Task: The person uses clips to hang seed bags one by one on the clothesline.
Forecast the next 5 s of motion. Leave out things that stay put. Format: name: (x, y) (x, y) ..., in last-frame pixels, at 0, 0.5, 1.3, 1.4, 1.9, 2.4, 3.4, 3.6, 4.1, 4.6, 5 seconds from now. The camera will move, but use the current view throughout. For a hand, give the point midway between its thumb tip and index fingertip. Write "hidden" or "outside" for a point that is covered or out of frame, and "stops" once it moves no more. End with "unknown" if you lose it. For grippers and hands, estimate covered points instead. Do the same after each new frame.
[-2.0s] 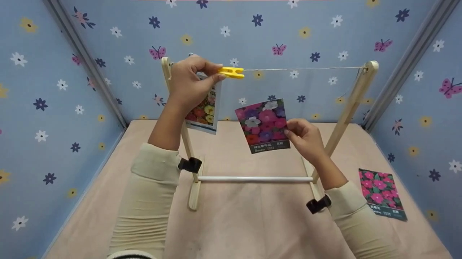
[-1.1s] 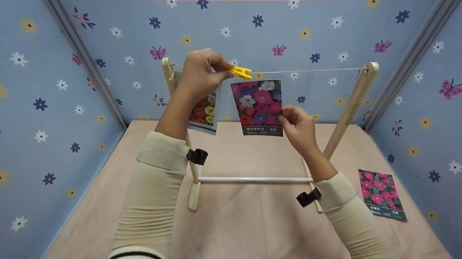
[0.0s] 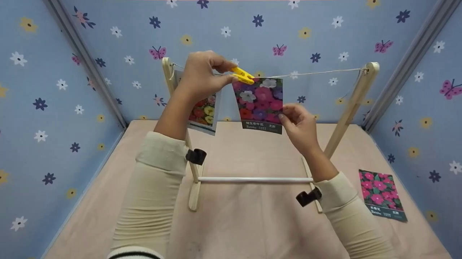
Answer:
left hand: (231, 69) (234, 69) (233, 68) (233, 68) (225, 76) (218, 97) (204, 128) (199, 133) (187, 142) (174, 152) (168, 158)
right hand: (276, 110) (271, 113) (278, 114) (281, 115) (289, 123) (295, 131) (311, 144) (317, 147) (327, 153) (341, 158) (352, 162)

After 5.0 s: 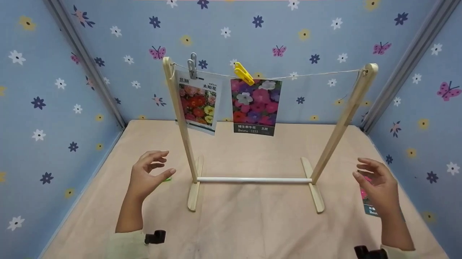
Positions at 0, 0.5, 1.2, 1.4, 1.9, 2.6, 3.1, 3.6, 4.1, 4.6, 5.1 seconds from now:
left hand: (167, 158) (157, 162) (153, 171) (154, 173) (154, 178) (158, 181) (160, 176) (159, 179) (160, 181) stops
right hand: (351, 162) (367, 172) (389, 185) (392, 190) (392, 199) (389, 208) (387, 207) (383, 210) (386, 209) (388, 208) (384, 204)

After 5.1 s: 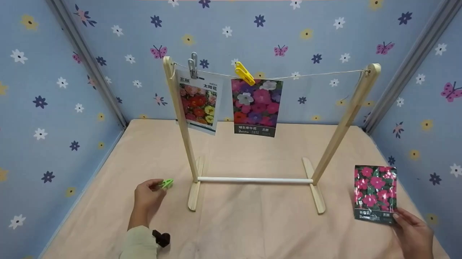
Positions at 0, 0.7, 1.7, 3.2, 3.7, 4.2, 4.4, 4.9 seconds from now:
green clothespin: (167, 184) (177, 186) (206, 178) (254, 150) (265, 134) (279, 112) (287, 105) (295, 88)
seed bag with pink flowers and green leaves: (375, 194) (368, 191) (349, 177) (328, 164) (324, 158) (322, 147) (319, 144) (318, 138)
left hand: (159, 183) (170, 185) (199, 175) (244, 147) (255, 130) (272, 109) (278, 101) (285, 83)
right hand: (386, 206) (377, 203) (356, 188) (339, 177) (338, 172) (336, 162) (335, 158) (335, 152)

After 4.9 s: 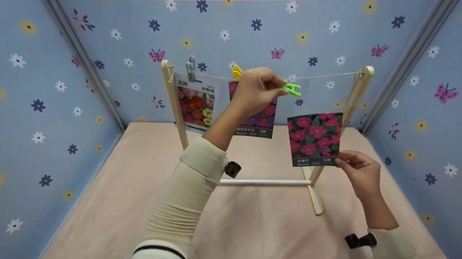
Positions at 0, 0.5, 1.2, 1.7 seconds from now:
green clothespin: (292, 90) (301, 76) (306, 83) (308, 85)
seed bag with pink flowers and green leaves: (315, 140) (319, 125) (314, 114) (315, 114)
left hand: (281, 85) (290, 70) (296, 75) (301, 79)
right hand: (332, 153) (335, 142) (330, 131) (332, 132)

